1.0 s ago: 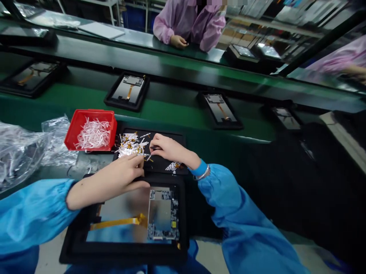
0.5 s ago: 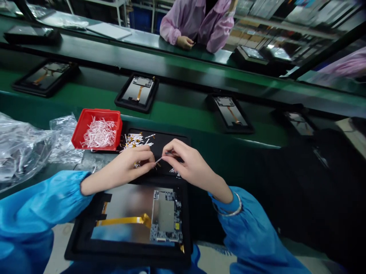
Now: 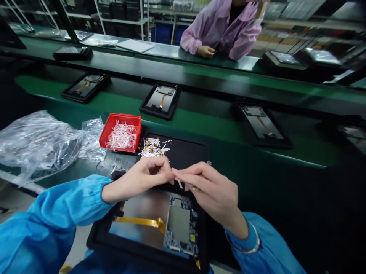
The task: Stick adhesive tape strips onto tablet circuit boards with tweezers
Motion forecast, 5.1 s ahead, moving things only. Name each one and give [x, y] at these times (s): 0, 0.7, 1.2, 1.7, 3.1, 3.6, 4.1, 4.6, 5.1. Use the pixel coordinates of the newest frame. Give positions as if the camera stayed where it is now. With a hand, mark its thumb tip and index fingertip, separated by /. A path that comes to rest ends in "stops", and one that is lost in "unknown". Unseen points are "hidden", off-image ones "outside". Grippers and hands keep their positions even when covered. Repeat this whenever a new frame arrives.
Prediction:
open tablet in black tray: [152, 225] [152, 225] [152, 225] [152, 225] [152, 225] [152, 225] [152, 225] [152, 225] [148, 212]
metal tweezers: [189, 186] hidden hidden [210, 205] [222, 185] [221, 185] [223, 184] [252, 206] outside
white adhesive strip with amber tab: [173, 174] [183, 191] [182, 192] [185, 192] [194, 193] [192, 194] [192, 194] [190, 195] [189, 196]
left hand: [176, 174]/[164, 184] [156, 164]/[156, 165] [168, 189]/[179, 190] [175, 190]/[183, 190] [186, 193]/[187, 195] [175, 208]/[186, 202] [173, 202]/[189, 200] [172, 203]/[190, 204] [173, 199]/[186, 196]
right hand: [186, 173]/[170, 176] [200, 195]/[186, 195] [190, 198]/[188, 197] [203, 204]/[189, 194] [206, 185]/[223, 185] [206, 186]/[221, 185] [205, 187]/[221, 187] [243, 200]/[241, 212] outside

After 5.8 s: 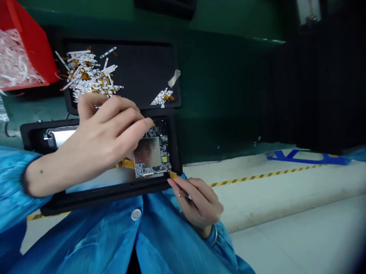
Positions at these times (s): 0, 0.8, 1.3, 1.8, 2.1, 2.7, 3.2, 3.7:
metal tweezers: [188, 197] [176, 191] [173, 191] [171, 189] [167, 187] [162, 187] [163, 187] [166, 181]
left hand: [141, 137]/[148, 126] [159, 154]/[153, 159] [158, 155]/[152, 160] [158, 156]/[152, 160] [157, 155]/[152, 159] [156, 159]/[153, 165] [156, 159]/[154, 165] [152, 160]/[154, 165]
right hand: [173, 180]/[172, 173] [168, 177]/[165, 181] [169, 182]/[166, 182] [168, 180]/[165, 178] [165, 181]/[165, 176] [169, 178]/[162, 175] [163, 182]/[163, 176] [170, 178]/[166, 173]

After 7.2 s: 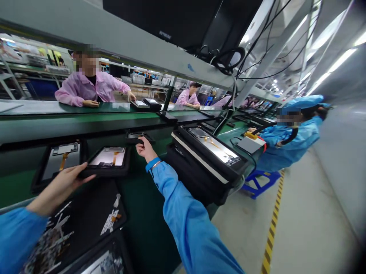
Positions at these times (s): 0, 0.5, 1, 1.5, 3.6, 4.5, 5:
open tablet in black tray: [140, 138] [130, 149] stops
open tablet in black tray: hidden [103, 155] [88, 242] outside outside stops
metal tweezers: hidden hidden hidden hidden hidden [123, 262] [131, 219]
white adhesive strip with amber tab: hidden hidden hidden [63, 215] [102, 262] stops
right hand: [136, 134]/[134, 136] [108, 193]/[112, 180] [96, 215]/[101, 214] [70, 214]/[65, 214] [112, 251]/[106, 261] [119, 256]/[115, 260] [125, 213]/[127, 227]

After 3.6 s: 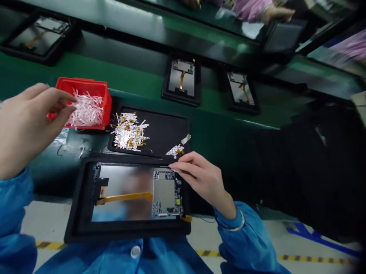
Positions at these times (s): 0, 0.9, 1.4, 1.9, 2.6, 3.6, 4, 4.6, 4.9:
metal tweezers: hidden [178, 177] [213, 159] [197, 153] [200, 150] stops
white adhesive strip with amber tab: [167, 167] [165, 167] [169, 168] [176, 167] hidden [174, 166] stops
left hand: [77, 110]/[84, 101] [149, 167]/[164, 166] [154, 173]/[166, 167] [162, 173]/[175, 170] [177, 161]/[173, 163] [160, 179]/[173, 173] stops
right hand: [177, 166]/[169, 168] [177, 172]/[170, 170] [209, 149]/[201, 161] [184, 158]/[196, 152] [185, 158]/[198, 152] [183, 159]/[198, 150] [184, 161]/[197, 150] stops

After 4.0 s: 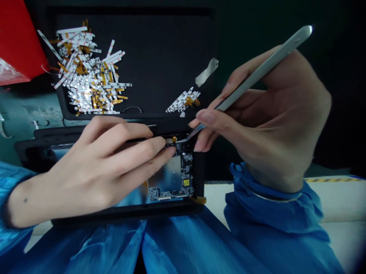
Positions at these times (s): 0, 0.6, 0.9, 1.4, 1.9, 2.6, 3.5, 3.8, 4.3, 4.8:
open tablet in black tray: [117, 178] [117, 178] [117, 178] [117, 178] [117, 178] [117, 178] [114, 172] [111, 171] [108, 174] [107, 174]
metal tweezers: [246, 86] hidden hidden [250, 83] [248, 85] [343, 176] [202, 224] [196, 231] [188, 223] [187, 222]
left hand: [146, 162]/[170, 149] [146, 160]/[171, 146] [146, 161]/[168, 147] [144, 161]/[168, 144] [147, 161]/[168, 147] [140, 158]/[170, 147] [177, 189]/[169, 185] [182, 189]/[173, 191] [162, 181]/[154, 189] [164, 185]/[151, 191]
right hand: [192, 131]/[231, 94] [193, 134]/[231, 101] [197, 131]/[231, 100] [193, 134]/[234, 96] [185, 132]/[232, 99] unknown

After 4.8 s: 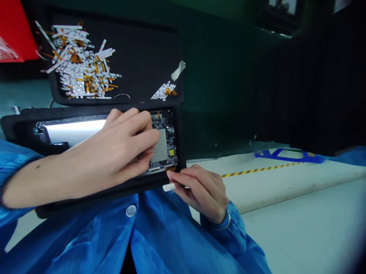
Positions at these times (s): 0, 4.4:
open tablet in black tray: [281, 10] [100, 178]
left hand: [154, 149]/[143, 157] [115, 103]/[109, 112]
right hand: [172, 175]/[169, 176] [97, 76]/[94, 64]

